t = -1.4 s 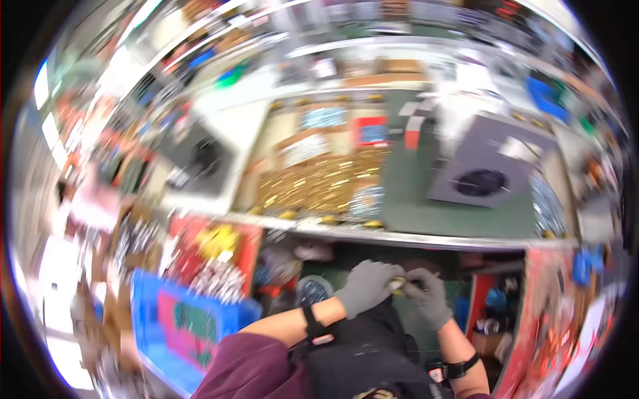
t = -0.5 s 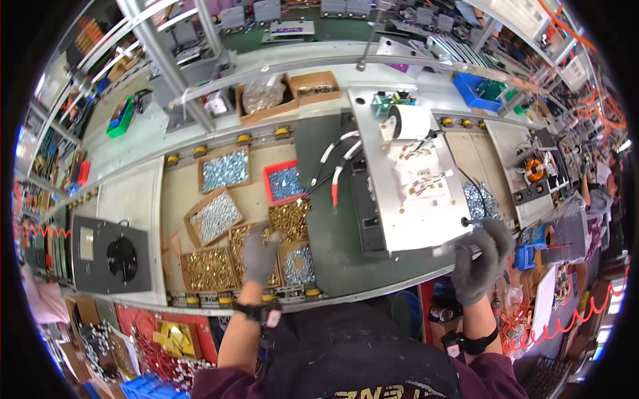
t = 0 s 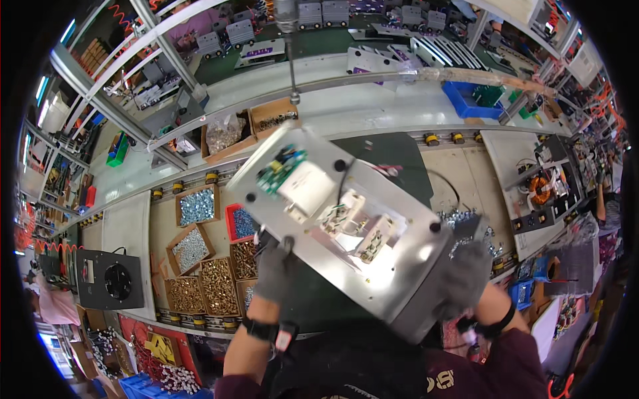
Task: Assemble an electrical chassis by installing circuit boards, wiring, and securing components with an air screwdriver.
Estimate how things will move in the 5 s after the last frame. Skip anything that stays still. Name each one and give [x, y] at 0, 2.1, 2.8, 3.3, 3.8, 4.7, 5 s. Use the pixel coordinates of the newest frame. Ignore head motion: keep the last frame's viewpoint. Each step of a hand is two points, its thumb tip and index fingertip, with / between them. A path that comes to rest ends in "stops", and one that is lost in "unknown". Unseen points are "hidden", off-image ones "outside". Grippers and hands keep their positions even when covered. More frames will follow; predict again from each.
gray metal electrical chassis: [344, 227] [294, 244] [301, 244] [312, 228] [288, 266] [293, 280] [295, 268]
dark green turntable pallet: [349, 234] [321, 245] [291, 245] [297, 243] [296, 260] [291, 247] [291, 247]
left hand: [289, 238]/[292, 223] [308, 356]/[314, 346] [248, 285]/[244, 270] [274, 268]/[274, 257] [302, 318]/[305, 304] [310, 308]/[302, 286] [309, 302]/[302, 281]
right hand: [427, 294]/[436, 275] [428, 251]/[425, 248] [340, 338]/[344, 317] [374, 323]/[376, 312] [338, 332]/[340, 317] [315, 345]/[320, 332] [326, 317]/[323, 305]

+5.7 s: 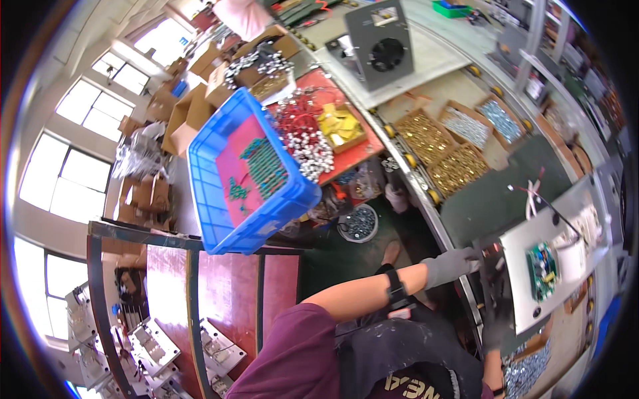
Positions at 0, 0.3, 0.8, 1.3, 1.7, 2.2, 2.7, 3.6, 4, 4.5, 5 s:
gray metal electrical chassis: [554, 254] [548, 210] [548, 210] [548, 210] [548, 210] [548, 210] [548, 210] [548, 210] [566, 244] [548, 240] [551, 241]
dark green turntable pallet: [519, 234] [519, 234] [519, 234] [519, 234] [519, 234] [519, 234] [519, 234] [519, 234] [519, 234] [531, 263] [521, 294]
red wire with white connector: hidden hidden hidden [258, 102] [402, 145] [339, 70] [364, 94] [429, 200] hidden hidden hidden
narrow circuit board assembly: hidden hidden hidden [327, 73] [387, 166] [336, 109] [386, 148] [502, 281] [476, 288] hidden hidden
left hand: [470, 268]/[476, 258] [351, 154]/[357, 149] [280, 79]/[278, 82] [311, 82]/[314, 70] [386, 165]/[393, 166] [339, 102]/[345, 102] [364, 94]/[372, 97] [449, 254]/[449, 246] [468, 272]/[467, 262] [486, 270]/[497, 255] [490, 275]/[503, 261]
right hand: [491, 308]/[496, 294] [462, 285]/[462, 280] [453, 236]/[456, 235] [393, 133]/[394, 128] [388, 86]/[396, 86] [451, 86]/[455, 71] [387, 127]/[398, 115] [496, 314]/[505, 306] [470, 327]/[476, 317] [496, 302]/[503, 295] [484, 294]/[499, 285]

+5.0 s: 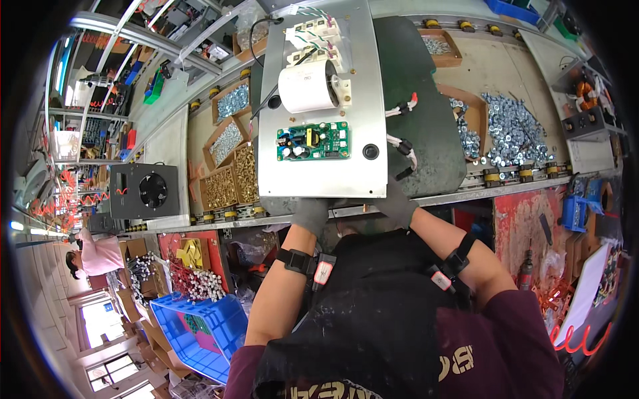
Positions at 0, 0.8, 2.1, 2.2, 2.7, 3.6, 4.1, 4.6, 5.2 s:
gray metal electrical chassis: [321, 98] [310, 101] [327, 118] [326, 119] [327, 121] [325, 119] [330, 112] [285, 79] [284, 74]
left hand: [343, 182]/[336, 161] [342, 190]/[339, 169] [312, 178]/[314, 161] [313, 176]/[314, 159] [318, 174]/[319, 157] [312, 178]/[314, 160] [320, 175]/[323, 158] [314, 181]/[317, 165] [350, 202]/[346, 186]
right hand: [360, 195]/[360, 173] [366, 195]/[361, 183] [368, 182]/[360, 172] [371, 181]/[361, 175] [361, 180]/[360, 170] [358, 180]/[354, 171] [364, 177]/[364, 169] [364, 203]/[363, 183] outside

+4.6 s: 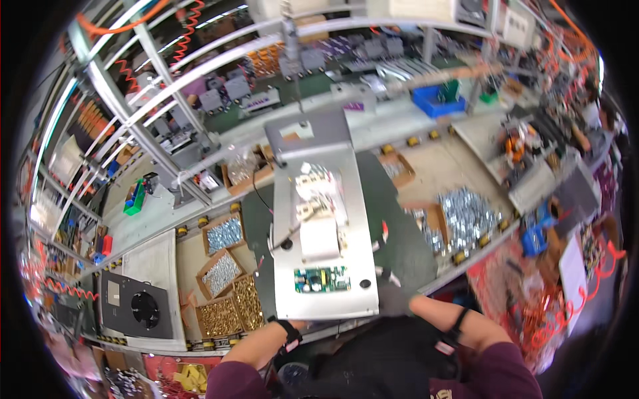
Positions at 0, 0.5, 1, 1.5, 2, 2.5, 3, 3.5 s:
gray metal electrical chassis: [319, 224] [326, 230] [330, 229] [322, 240] [323, 253] [333, 251] [310, 258] [314, 254]
dark green turntable pallet: [339, 244] [339, 244] [339, 244] [341, 256] [396, 246] stops
silver long-shaft air screwdriver: [291, 55] [296, 49] [368, 80] [451, 135] [408, 216] [394, 220] [380, 228] [380, 230]
left hand: [320, 304]/[319, 290] [355, 314]/[347, 302] [364, 304]/[355, 294] [359, 316]/[354, 311] [364, 301]/[356, 301] [382, 292]/[372, 299] [364, 308]/[352, 308] [361, 304]/[350, 308]
right hand: [370, 311]/[363, 296] [307, 59]/[308, 50] unknown

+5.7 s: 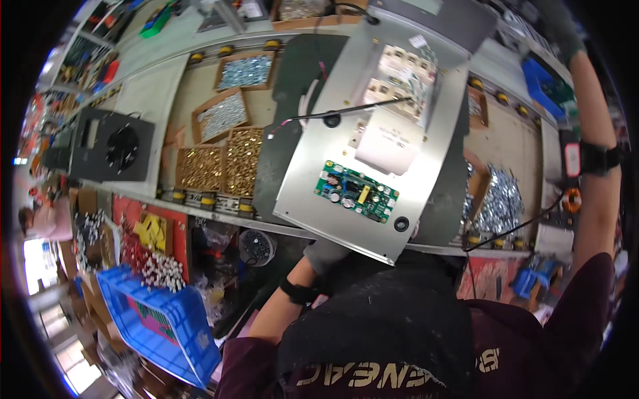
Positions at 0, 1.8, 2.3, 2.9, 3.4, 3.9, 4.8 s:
gray metal electrical chassis: [379, 135] [380, 124] [377, 113] [385, 110] [382, 98] [369, 158] [392, 174]
dark green turntable pallet: [364, 145] [364, 145] [366, 140] [366, 153] [364, 145] [383, 129] [383, 129]
red wire with white connector: hidden [443, 191] [401, 169] [329, 126] [323, 127] [300, 84] [324, 141]
left hand: [358, 234]/[363, 219] [346, 236]/[353, 214] [322, 224]/[320, 212] [260, 90]/[260, 88] [263, 110]/[265, 113] [239, 72]/[242, 92] [289, 188]/[293, 186]
right hand: outside [491, 156]/[497, 134] [457, 45]/[453, 43] [485, 156]/[491, 156] [446, 168]/[457, 160] [484, 169]/[486, 163] [500, 181]/[497, 172]

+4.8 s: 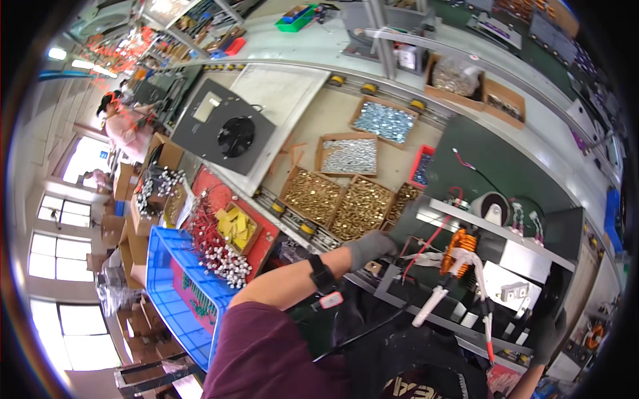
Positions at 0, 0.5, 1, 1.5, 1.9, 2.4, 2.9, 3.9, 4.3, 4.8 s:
gray metal electrical chassis: [479, 279] [500, 262] stops
red wire with white connector: [439, 227] hidden hidden hidden hidden hidden hidden hidden [510, 250] [510, 250]
handful of brass screws: hidden hidden hidden hidden hidden hidden [492, 356] [503, 366] hidden hidden
left hand: [393, 256]/[396, 255] [335, 212]/[334, 213] [324, 209]/[323, 209] [303, 200]/[297, 192] [303, 188]/[298, 181] [467, 190]/[470, 182] [516, 338]/[509, 332] [528, 354]/[509, 356] [505, 283]/[478, 303] [420, 284]/[444, 278]

